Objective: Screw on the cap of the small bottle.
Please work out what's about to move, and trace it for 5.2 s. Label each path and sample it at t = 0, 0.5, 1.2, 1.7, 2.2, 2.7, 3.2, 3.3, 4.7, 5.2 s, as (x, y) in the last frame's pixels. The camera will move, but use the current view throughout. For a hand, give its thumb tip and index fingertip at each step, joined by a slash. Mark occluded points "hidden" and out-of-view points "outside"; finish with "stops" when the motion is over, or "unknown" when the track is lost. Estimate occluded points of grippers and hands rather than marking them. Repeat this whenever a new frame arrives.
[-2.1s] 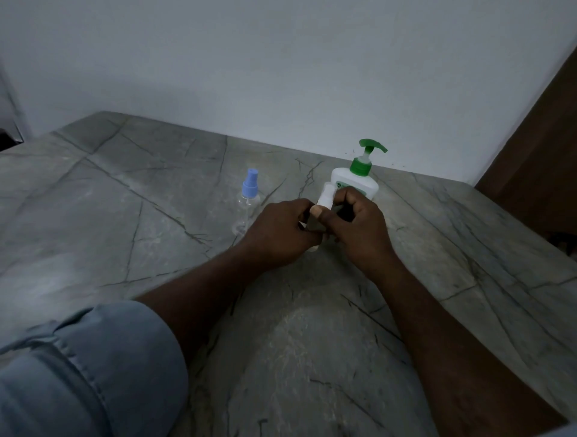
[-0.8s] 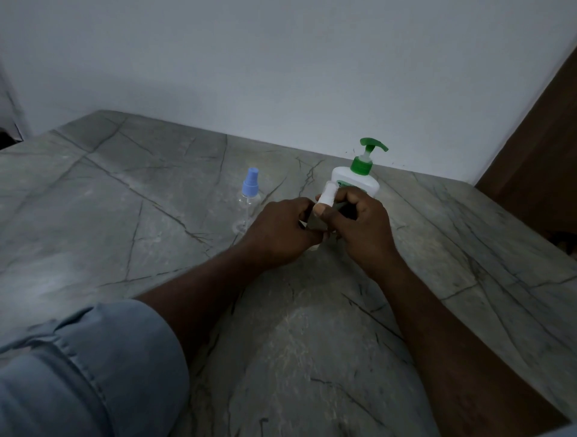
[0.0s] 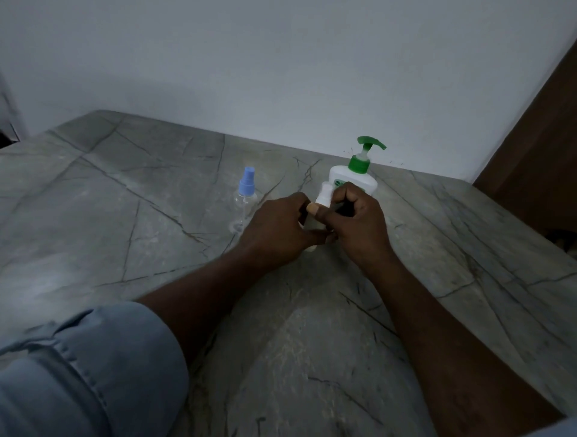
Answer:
left hand: (334, 233)/(312, 215) (332, 232)/(307, 214) (331, 227)/(313, 209) (334, 228)/(308, 211) (329, 231)/(309, 218) (332, 229)/(305, 218) (321, 226)/(312, 215) (323, 228)/(310, 215) (329, 226)/(309, 220) (319, 232)/(304, 209)
right hand: (311, 206)/(330, 209) (310, 204)/(331, 212) (310, 205)/(330, 211) (309, 207)/(330, 213) (312, 206)/(330, 212) (310, 204)/(321, 203) (324, 203)/(323, 201) (322, 204)/(320, 202) (317, 206)/(320, 208) (306, 210)/(312, 203)

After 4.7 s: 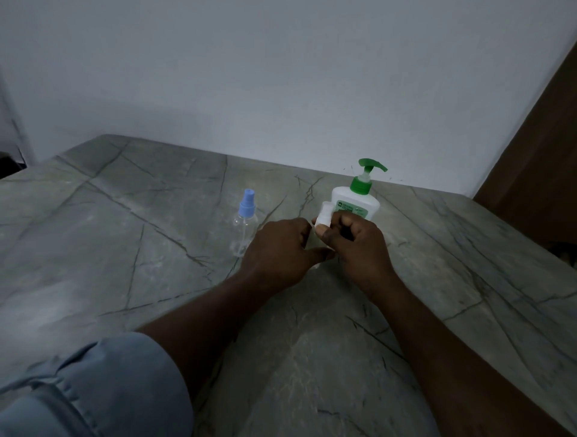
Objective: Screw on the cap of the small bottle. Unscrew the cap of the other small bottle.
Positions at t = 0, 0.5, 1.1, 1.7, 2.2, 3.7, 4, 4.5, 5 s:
small spray bottle with white cap: (318, 234) (314, 232) (314, 235) (306, 232) (261, 210) (250, 208) stops
small clear empty bottle: (243, 233) (243, 233) (248, 228) (253, 223) (231, 206) (297, 249) stops
blue spray cap: (247, 204) (247, 204) (251, 202) (255, 201) (231, 177) (306, 220) stops
left hand: (333, 246)/(312, 240) (323, 253)/(307, 229) (286, 203)/(262, 213) (279, 227)/(260, 212) (253, 206)/(229, 184) (317, 258)/(304, 235) (320, 257)/(308, 234) (321, 256)/(304, 239) (322, 256)/(303, 243)
right hand: (320, 227)/(323, 228) (309, 231)/(315, 224) (302, 239)/(314, 229) (293, 239)/(308, 233) (254, 221)/(264, 221) (291, 229)/(312, 227) (296, 226)/(314, 228) (296, 229)/(309, 213) (298, 228)/(315, 217)

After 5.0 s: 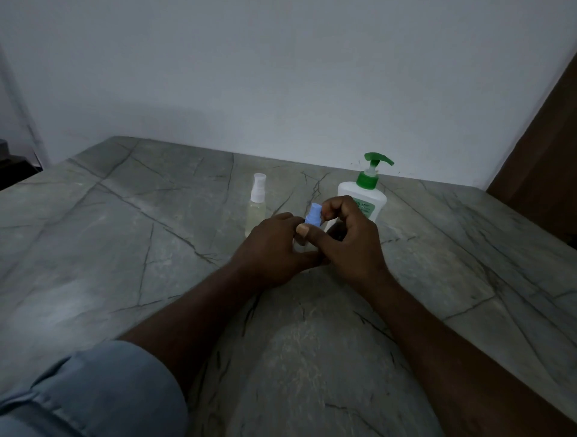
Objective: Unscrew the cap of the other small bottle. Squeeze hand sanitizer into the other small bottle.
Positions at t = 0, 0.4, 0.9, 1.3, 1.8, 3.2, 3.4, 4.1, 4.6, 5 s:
small clear empty bottle: (306, 246) (306, 246) (306, 246) (306, 247) (308, 243) (308, 239) (307, 237) (294, 227) (300, 231) (308, 238)
blue spray cap: (314, 214) (314, 216) (313, 216) (312, 217) (311, 217) (377, 182) (362, 186) (301, 235) (328, 273) (328, 273)
left hand: (329, 253)/(310, 239) (327, 253)/(311, 236) (327, 253)/(310, 238) (326, 253)/(311, 237) (328, 256)/(313, 237) (332, 256)/(311, 238) (330, 251)/(310, 232) (314, 234)/(297, 223) (315, 245)/(304, 226) (329, 253)/(315, 227)
right hand: (304, 225)/(321, 213) (305, 223)/(317, 213) (302, 226)/(318, 213) (302, 226)/(315, 209) (316, 219)/(312, 212) (376, 183)/(376, 185) (361, 187)/(369, 183) (310, 244)/(308, 220) (318, 225)/(319, 220) (388, 178)/(407, 186)

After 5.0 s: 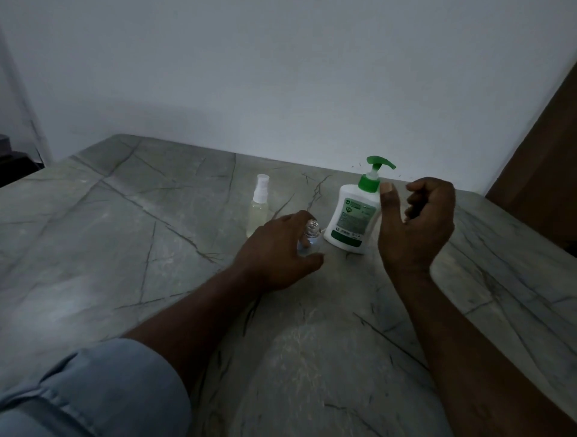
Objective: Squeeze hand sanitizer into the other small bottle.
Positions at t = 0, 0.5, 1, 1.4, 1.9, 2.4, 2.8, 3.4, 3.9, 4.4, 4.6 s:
small clear empty bottle: (309, 239) (315, 243) (317, 244) (318, 245) (317, 244) (312, 241) (303, 233) (331, 262) (312, 251) (302, 239) (304, 233)
white sanitizer bottle with green pump: (353, 217) (355, 216) (357, 217) (388, 221) (374, 237) (353, 235) stops
left hand: (330, 254)/(316, 229) (341, 262)/(323, 225) (343, 263)/(322, 226) (344, 264)/(323, 230) (344, 262)/(322, 235) (332, 257)/(316, 239) (320, 247)/(306, 228) (352, 286)/(350, 257) (326, 273)/(324, 251) (322, 258)/(314, 244) (333, 246)/(313, 232)
right hand: (390, 181)/(409, 190) (347, 218)/(372, 189) (350, 218)/(373, 193) (382, 207)/(407, 189) (366, 225)/(378, 200) (342, 225)/(359, 200) (338, 227)/(354, 201) (348, 222)/(352, 203) (348, 217)/(349, 204) (340, 226)/(347, 205) (336, 235)/(346, 205)

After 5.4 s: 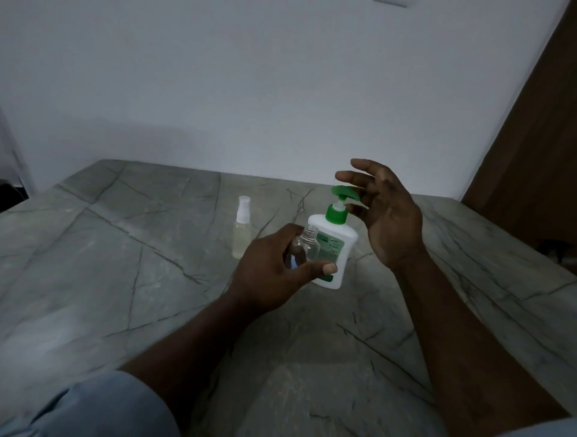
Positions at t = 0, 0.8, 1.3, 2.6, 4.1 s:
small clear empty bottle: (303, 249) (290, 241) (296, 242) (310, 211) (314, 230)
left hand: (333, 261)/(313, 235) (317, 241)/(298, 226) (326, 243)/(302, 223) (315, 203)/(308, 205) (300, 204)/(315, 215)
right hand: (382, 176)/(359, 168) (343, 190)/(339, 190) (353, 179)/(340, 182) (294, 163)/(299, 167) (308, 183)/(300, 189)

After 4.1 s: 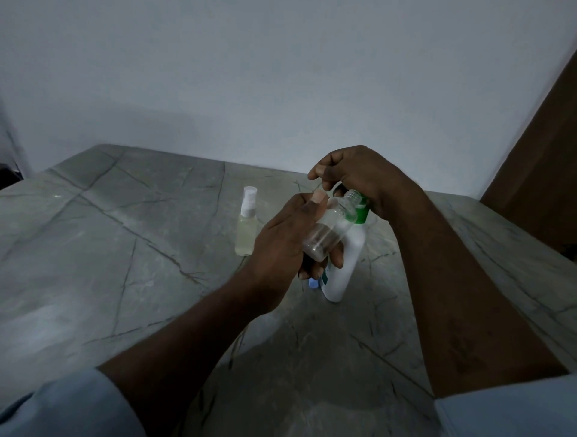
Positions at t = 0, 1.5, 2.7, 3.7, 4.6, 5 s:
left hand: (315, 197)/(331, 210) (343, 215)/(332, 215) (337, 219)/(337, 230) (328, 206)/(347, 224) (325, 204)/(350, 223) (325, 205)/(348, 229)
right hand: (322, 174)/(312, 181) (332, 172)/(316, 178) (335, 168)/(318, 174) (334, 162)/(317, 174) (330, 163)/(317, 173) (330, 171)/(315, 181)

